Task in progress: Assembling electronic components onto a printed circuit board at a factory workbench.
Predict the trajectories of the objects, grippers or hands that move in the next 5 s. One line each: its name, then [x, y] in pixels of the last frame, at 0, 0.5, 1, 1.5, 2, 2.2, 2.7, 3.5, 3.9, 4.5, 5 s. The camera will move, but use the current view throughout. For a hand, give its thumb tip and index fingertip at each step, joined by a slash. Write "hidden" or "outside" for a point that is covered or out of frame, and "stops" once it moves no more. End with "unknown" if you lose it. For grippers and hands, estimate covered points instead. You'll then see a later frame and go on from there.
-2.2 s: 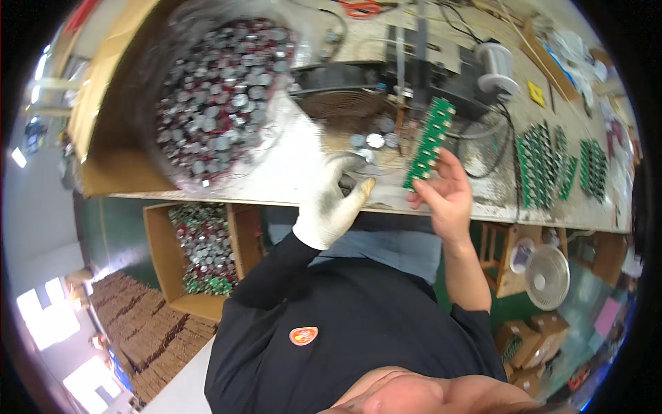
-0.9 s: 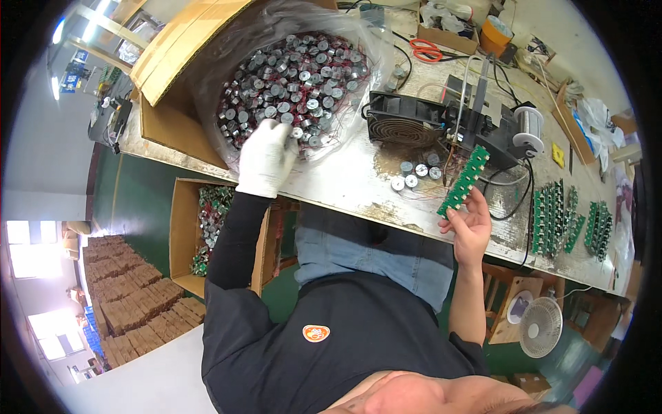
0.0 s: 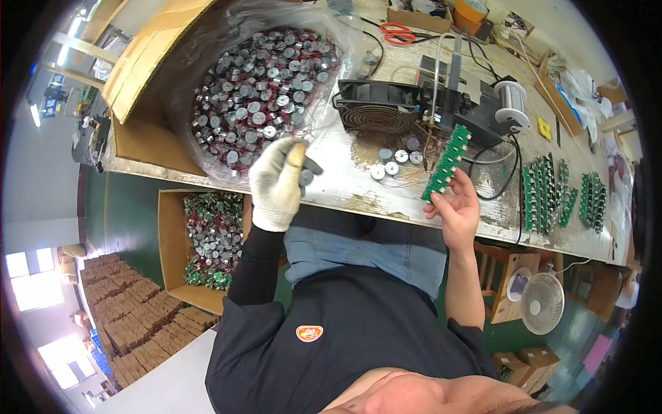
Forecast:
green circuit board strip: [447, 165] [445, 165] [442, 165] [444, 160] [450, 155] [452, 154] [452, 158] [451, 159] [450, 160] [440, 242] [348, 229]
round silver wired component: [306, 178] [328, 166] hidden hidden hidden hidden hidden hidden hidden hidden hidden
left hand: [299, 144]/[307, 143] [325, 148]/[329, 144] [377, 182]/[376, 180] [410, 195]/[412, 199] [412, 189]/[413, 192] [412, 186]/[414, 190] [411, 189]/[412, 192] [414, 180]/[415, 187] [414, 183]/[415, 191] [422, 239]/[429, 226] [370, 252]/[370, 215]

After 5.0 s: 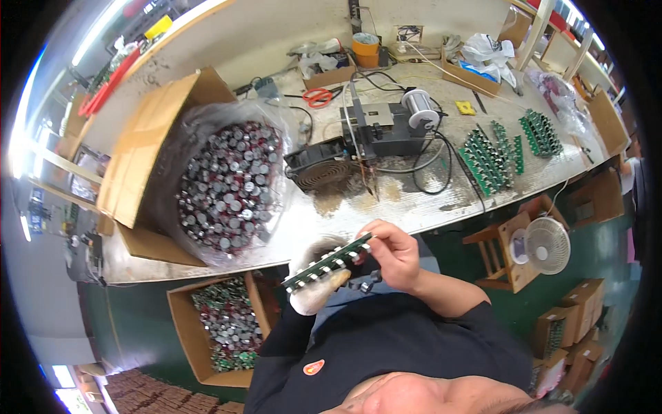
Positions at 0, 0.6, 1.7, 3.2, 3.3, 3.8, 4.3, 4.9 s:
green circuit board strip: [327, 263] [264, 221] [268, 214] [297, 208] [297, 206] [301, 209] stops
left hand: [351, 273]/[339, 247] [269, 221]/[277, 212] [273, 218]/[273, 208] [280, 222]/[282, 212] [282, 219]/[280, 209] [278, 226]/[276, 214] [272, 224]/[274, 210] [286, 231]/[282, 206]
right hand: [371, 243]/[366, 242] [295, 202]/[293, 206] [285, 228]/[287, 208] [298, 201]/[301, 197] [302, 199]/[303, 196] [294, 207]/[300, 200] [294, 203]/[295, 202] [288, 211]/[293, 201]

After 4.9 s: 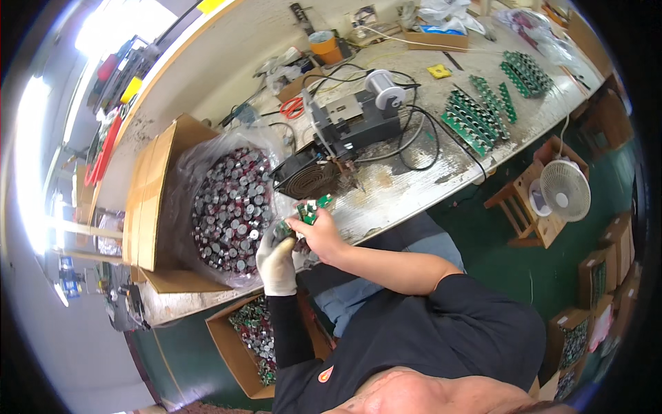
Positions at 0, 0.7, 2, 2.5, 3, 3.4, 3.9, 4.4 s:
green circuit board strip: [304, 213] [243, 269] hidden hidden hidden hidden hidden hidden
green circuit board strip: hidden hidden hidden [487, 94] [478, 84] [471, 83] [402, 205] [380, 216]
left hand: [289, 241]/[282, 219] [255, 265]/[249, 259] [268, 267]/[264, 253] [226, 261]/[224, 256] [267, 224]/[267, 221] [314, 219]/[312, 214] [346, 219]/[348, 220] [367, 214]/[368, 215]
right hand: [288, 221]/[291, 211] [308, 260]/[297, 227] [368, 281]/[360, 270] [465, 148]/[468, 136] [465, 98]/[464, 96] [466, 94]/[467, 89] [412, 200]/[408, 181] [394, 218]/[388, 196]

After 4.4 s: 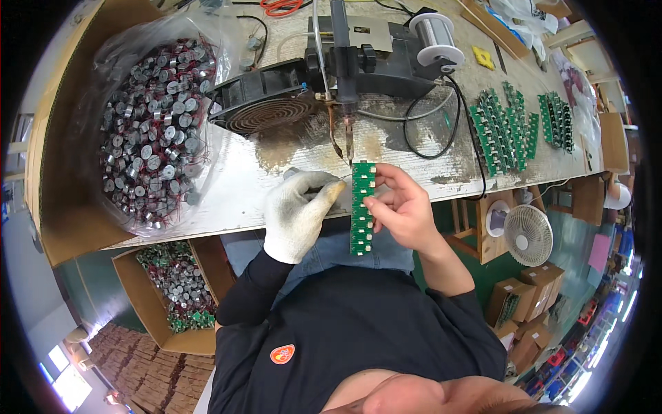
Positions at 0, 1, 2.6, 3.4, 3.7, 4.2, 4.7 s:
green circuit board strip: [362, 208] [358, 203] [356, 208] [366, 183] [367, 183] [358, 188] [362, 185]
round silver wired component: hidden hidden hidden hidden [183, 152] [215, 167] [217, 164]
left hand: [337, 187]/[336, 186] [338, 181]/[333, 185] [330, 176]/[329, 181] [194, 164]/[188, 149] [206, 164]/[202, 158] [283, 185]/[282, 177] [245, 195]/[242, 176]
right hand: [369, 203]/[369, 170] [364, 202]/[366, 164] [362, 204]/[365, 170] [374, 178]/[387, 137] [374, 179]/[384, 139] [365, 191]/[376, 145] [369, 189]/[378, 144]

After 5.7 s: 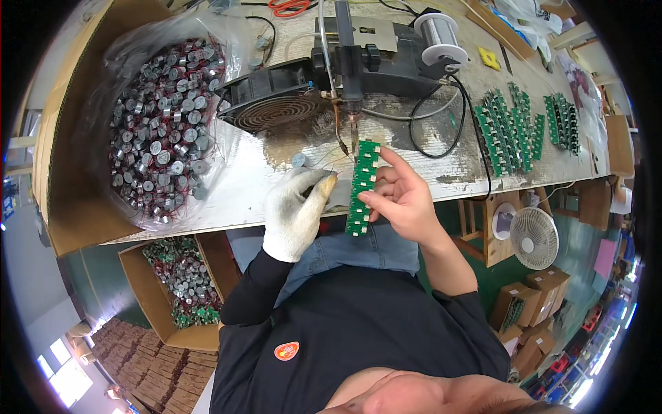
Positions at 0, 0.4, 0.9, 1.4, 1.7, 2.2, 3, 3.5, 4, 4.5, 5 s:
green circuit board strip: [363, 187] [363, 186] [363, 188] [363, 189] [363, 189] [362, 192] [363, 193] [376, 179] [375, 175] stops
round silver wired component: hidden hidden hidden hidden hidden hidden hidden [199, 192] [183, 209] [230, 191] hidden
left hand: [331, 183]/[330, 178] [336, 174]/[341, 179] [337, 169]/[343, 176] [337, 171]/[340, 177] [338, 173]/[343, 178] [340, 174]/[342, 174] [344, 175]/[343, 172] [269, 181]/[256, 173] [194, 190]/[182, 192] [241, 180]/[233, 179] [248, 187]/[251, 176]
right hand: [366, 198]/[375, 148] [367, 197]/[377, 148] [367, 198]/[377, 148] [365, 199]/[376, 149] [365, 199]/[375, 150] [365, 201]/[375, 152] [365, 204]/[375, 152] [377, 186]/[390, 143] [373, 188]/[387, 139] unknown

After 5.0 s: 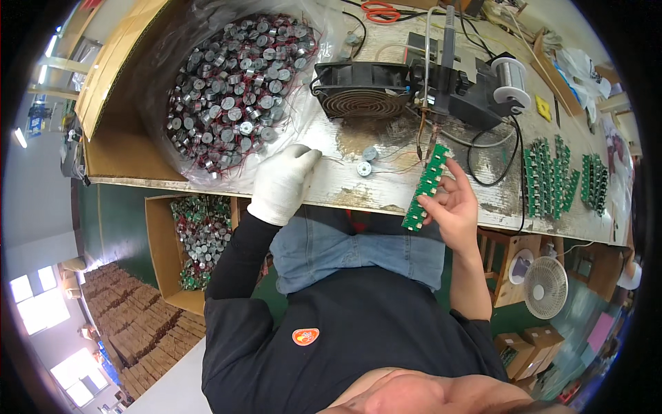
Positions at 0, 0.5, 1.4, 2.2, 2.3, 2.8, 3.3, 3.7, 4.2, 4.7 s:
round silver wired component: hidden hidden hidden hidden hidden hidden hidden hidden [268, 132] [282, 139]
left hand: [311, 166]/[317, 156] [357, 179]/[357, 174] [404, 177]/[404, 183] [400, 178]/[398, 184] [400, 177]/[399, 185] [403, 172]/[402, 179] [402, 174]/[400, 178] [363, 181]/[363, 155] [267, 136]/[260, 126] [321, 169]/[318, 154]

